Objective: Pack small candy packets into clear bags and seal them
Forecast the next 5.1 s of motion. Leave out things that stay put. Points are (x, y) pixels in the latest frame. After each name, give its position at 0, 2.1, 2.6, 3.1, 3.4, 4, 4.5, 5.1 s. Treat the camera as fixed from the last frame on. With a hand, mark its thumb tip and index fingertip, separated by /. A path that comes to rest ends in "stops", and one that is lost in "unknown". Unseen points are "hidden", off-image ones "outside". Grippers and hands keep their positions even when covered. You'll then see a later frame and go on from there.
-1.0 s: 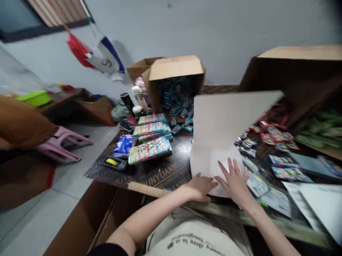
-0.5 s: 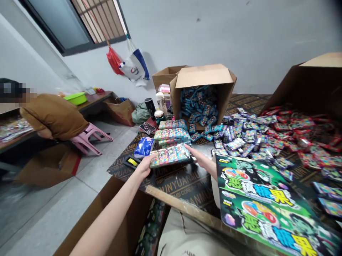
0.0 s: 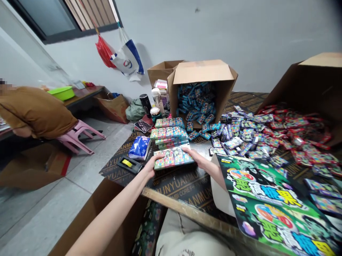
stack of bagged candy packs: (173, 157) hidden (222, 196) stops
stack of bagged candy packs: (169, 136) (169, 136) (171, 138) (172, 140) (175, 145) (175, 163) (177, 166) (181, 187)

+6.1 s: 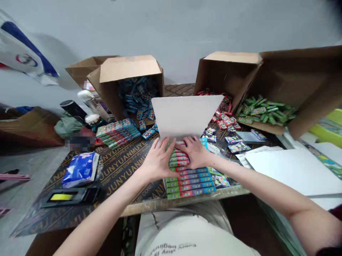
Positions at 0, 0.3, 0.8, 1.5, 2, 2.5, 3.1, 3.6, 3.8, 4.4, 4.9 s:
green printed candy display box: (188, 162) (188, 162) (188, 162) (188, 162) (191, 174) (189, 170) (189, 169) (187, 166) (174, 172) (151, 199) (151, 199)
left hand: (178, 177)/(177, 149) (172, 166)/(175, 142) (177, 160)/(175, 147) (154, 138)/(170, 142) (180, 203)/(181, 171) (178, 196)/(181, 175) (182, 193)/(177, 172) (170, 176)/(158, 165) (165, 189)/(144, 175) (80, 210)/(66, 212) (78, 209)/(75, 208)
right hand: (186, 166)/(175, 145) (183, 168)/(172, 146) (191, 156)/(187, 146) (223, 152)/(207, 160) (209, 197)/(213, 179) (212, 189)/(217, 191) (211, 188)/(215, 172) unknown

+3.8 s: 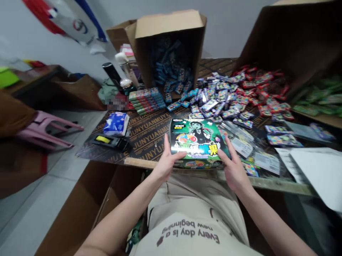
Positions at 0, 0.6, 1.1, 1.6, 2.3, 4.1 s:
green printed candy display box: (197, 142) (171, 157) (171, 157) (171, 157) (181, 148) (170, 157)
left hand: (186, 152)/(166, 137) (114, 150)/(105, 149) (112, 150)/(111, 149) (111, 154)/(104, 152) (180, 177)/(185, 163) (109, 153)/(110, 149)
right hand: (219, 152)/(225, 138) (103, 142)/(104, 138) (108, 145)/(112, 147) (122, 145)/(126, 148) (186, 180)/(188, 184) (113, 147)/(115, 149)

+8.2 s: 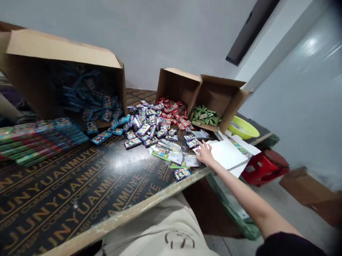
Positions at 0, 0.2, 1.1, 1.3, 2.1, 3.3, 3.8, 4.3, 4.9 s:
white sticker sheet: (200, 151) (202, 150) (203, 150) (204, 150) (199, 153) (170, 162) (173, 177) (146, 192) (146, 188)
clear bag with green print: (167, 154) (167, 154) (167, 154) (167, 154) (166, 148) hidden (171, 146) stops
clear bag with green print: (186, 162) (186, 162) (186, 162) (186, 162) (186, 162) (186, 162) (186, 162) (164, 162) (169, 155)
right hand: (196, 155)/(196, 151) (200, 156)/(199, 154) (201, 159)/(200, 154) (202, 161)/(202, 156) (193, 161)/(187, 159) (184, 184)/(180, 173) (183, 169)/(183, 175) (175, 170)/(172, 159) (184, 156)/(181, 146)

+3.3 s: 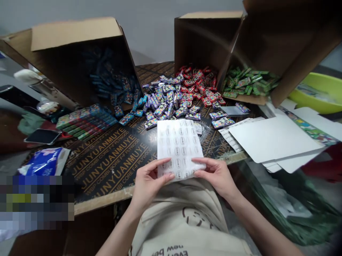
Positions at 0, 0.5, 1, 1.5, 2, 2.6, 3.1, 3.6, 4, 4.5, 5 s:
white sticker sheet: (180, 148) (180, 166) (157, 172) (160, 167) (172, 157) (192, 131) hidden hidden hidden hidden hidden
bundle of clear printed bags: (232, 110) (232, 110) (232, 110) (232, 110) (232, 110) (232, 110) (232, 110) (232, 108) (183, 138) (157, 171) (154, 177)
clear bag with green print: hidden (185, 127) (185, 127) (187, 125) (187, 124) (188, 133) (188, 133) (194, 129) (192, 129) (187, 129) (187, 129)
clear bag with green print: (209, 141) (209, 141) (183, 143) (189, 136) (188, 134) (199, 156) (203, 149) stops
left hand: (174, 175)/(170, 162) (162, 161)/(160, 165) (147, 151)/(144, 154) (150, 150)/(147, 153) (158, 145)/(156, 147) (180, 137)/(180, 136) (164, 138)/(166, 133) (176, 140)/(173, 136) (161, 126)/(184, 129) (159, 168)/(169, 151) (150, 163)/(158, 162)
right hand: (194, 175)/(192, 161) (194, 158)/(194, 165) (191, 153)/(188, 141) (205, 138)/(202, 127) (210, 134)/(202, 130) (226, 163)/(214, 157) (241, 128)/(239, 122) (234, 109)/(231, 109) (198, 121)/(198, 121) (162, 154)/(167, 148) (160, 151)/(163, 131)

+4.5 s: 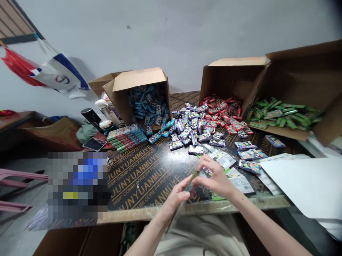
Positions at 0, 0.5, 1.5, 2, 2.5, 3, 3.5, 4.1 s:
bundle of clear printed bags: (183, 196) (179, 202) (187, 180) (188, 185) (189, 186) (188, 186) (156, 174) (156, 174)
left hand: (190, 194)/(197, 177) (181, 186)/(186, 186) (177, 169)/(183, 168) (180, 177)/(184, 171) (186, 180)/(188, 176) (183, 178)/(188, 173) (136, 164)/(137, 163) (126, 136)/(118, 126)
right hand: (192, 179)/(197, 174) (190, 176)/(192, 156) (193, 160)/(190, 159) (193, 172)/(189, 167) (191, 176)/(187, 172) (194, 171)/(189, 170) (163, 137)/(161, 131) (155, 141)/(151, 135)

